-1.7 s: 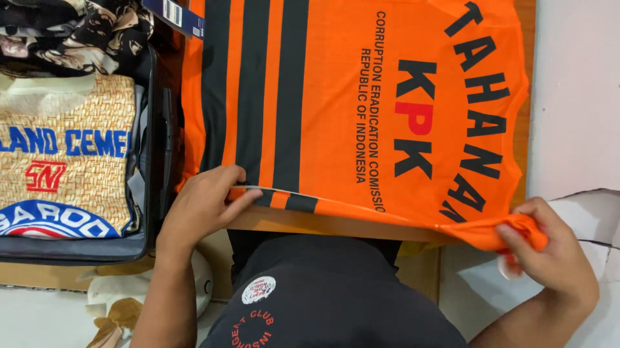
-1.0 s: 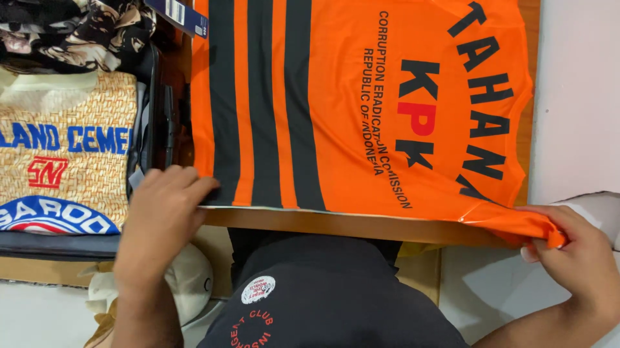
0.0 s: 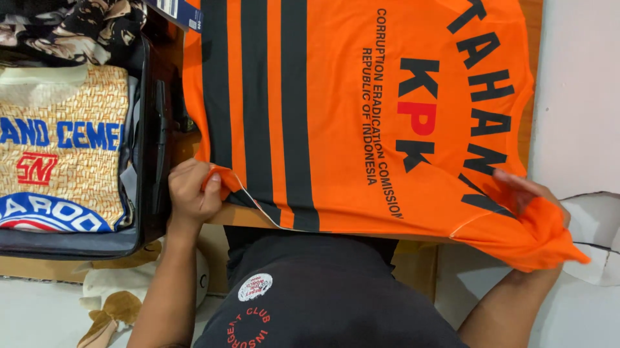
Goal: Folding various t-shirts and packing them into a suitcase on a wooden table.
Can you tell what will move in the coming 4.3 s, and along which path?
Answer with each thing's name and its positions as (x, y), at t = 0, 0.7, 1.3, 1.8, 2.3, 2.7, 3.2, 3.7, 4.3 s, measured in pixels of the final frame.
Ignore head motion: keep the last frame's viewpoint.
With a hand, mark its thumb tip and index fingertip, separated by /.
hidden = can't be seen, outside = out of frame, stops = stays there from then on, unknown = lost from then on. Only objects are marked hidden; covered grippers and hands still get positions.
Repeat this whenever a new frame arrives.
left hand: (217, 173)/(214, 176) (183, 148)/(184, 145) (199, 151)/(195, 144) (186, 148)/(179, 135) (190, 165)/(189, 149) (192, 176)/(189, 144) (231, 166)/(228, 139) (258, 178)/(233, 128) (255, 161)/(230, 125)
right hand: (517, 193)/(517, 176) (559, 163)/(563, 155) (524, 186)/(542, 165) (529, 201)/(528, 194) (529, 202)/(525, 194) (531, 203)/(526, 194) (529, 205)/(529, 181) (515, 215)/(517, 182) (530, 209)/(531, 185)

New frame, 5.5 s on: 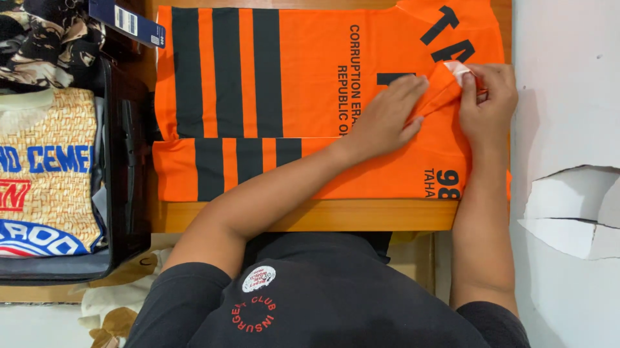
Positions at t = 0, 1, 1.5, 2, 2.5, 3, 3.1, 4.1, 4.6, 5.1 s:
left hand: (420, 123)/(430, 83) (414, 118)/(424, 89) (411, 94)/(412, 81) (408, 96)/(407, 71) (408, 91)/(414, 85) (415, 92)/(413, 88) (413, 94)/(412, 87) (426, 173)/(424, 164) (413, 189)/(407, 178) (421, 176)/(411, 167)
right hand: (471, 78)/(469, 72) (476, 77)/(475, 74) (493, 76)/(490, 73) (495, 70)/(494, 69) (501, 69)/(504, 69) (496, 70)/(496, 72) (496, 71)/(496, 72) (509, 179)/(506, 169) (502, 168)/(505, 159) (503, 155)/(508, 154)

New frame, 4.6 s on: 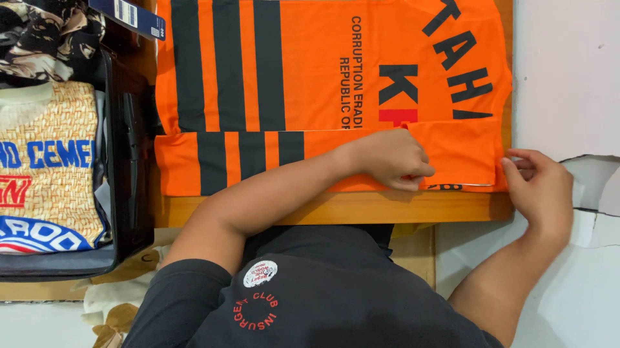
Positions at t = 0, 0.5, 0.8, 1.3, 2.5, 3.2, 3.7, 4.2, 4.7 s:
left hand: (415, 186)/(409, 175) (423, 172)/(413, 163) (429, 170)/(443, 152) (426, 181)/(446, 138) (429, 153)/(430, 136) (423, 154)/(425, 139) stops
right hand: (506, 163)/(509, 154) (507, 150)/(512, 149) (483, 110)/(489, 111) (409, 66)/(418, 39) (452, 51)/(455, 35) (450, 62)/(459, 52) (440, 50)/(452, 67) (468, 47)/(473, 42) (473, 41)/(485, 59)

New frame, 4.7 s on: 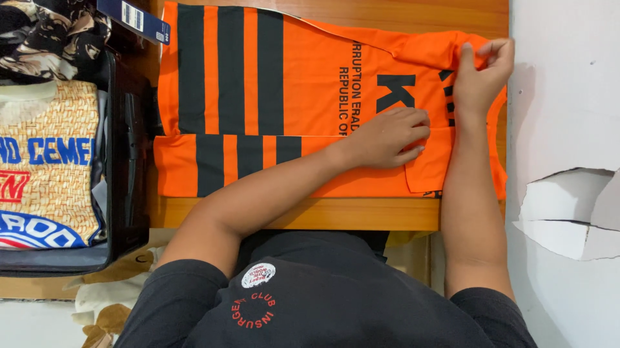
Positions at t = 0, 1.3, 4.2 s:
right hand: (471, 45)/(482, 64) (496, 39)/(488, 43) unknown

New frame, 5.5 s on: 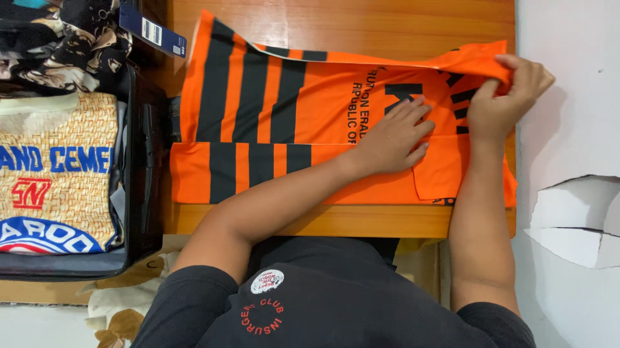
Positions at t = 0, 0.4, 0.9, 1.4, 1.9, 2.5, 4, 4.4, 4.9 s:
left hand: (425, 147)/(428, 127) (429, 141)/(425, 109) (428, 141)/(424, 109) (428, 140)/(425, 109) (429, 140)/(425, 109) (430, 139)/(426, 108) outside/(192, 6) (187, 5)/(192, 15) unknown
right hand: (502, 92)/(494, 64) (493, 91)/(477, 73) (489, 90)/(473, 76) (481, 83)/(480, 76) (484, 84)/(492, 93) (474, 82)/(481, 93) (469, 83)/(483, 83) (489, 76)/(499, 80) (495, 76)/(494, 67)

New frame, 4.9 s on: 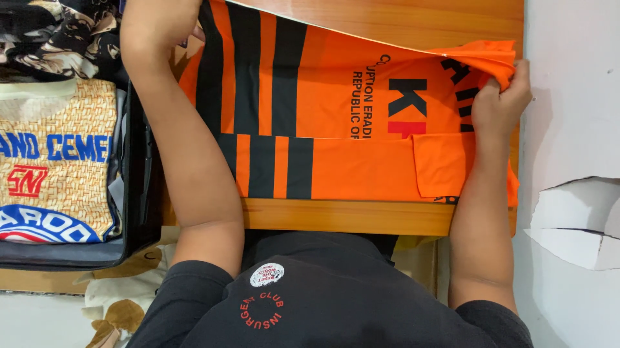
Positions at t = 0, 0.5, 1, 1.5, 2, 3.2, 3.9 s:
orange t-shirt with black stripes and KPK print: (345, 116) (347, 116) (347, 123) (345, 129) (347, 137) (344, 151) (346, 152)
right hand: (499, 78)/(498, 69) (492, 69)/(504, 46) (480, 72)/(485, 82) (481, 81)/(481, 67) (493, 129)/(504, 136) (475, 201)/(494, 201) (454, 118)/(474, 95)

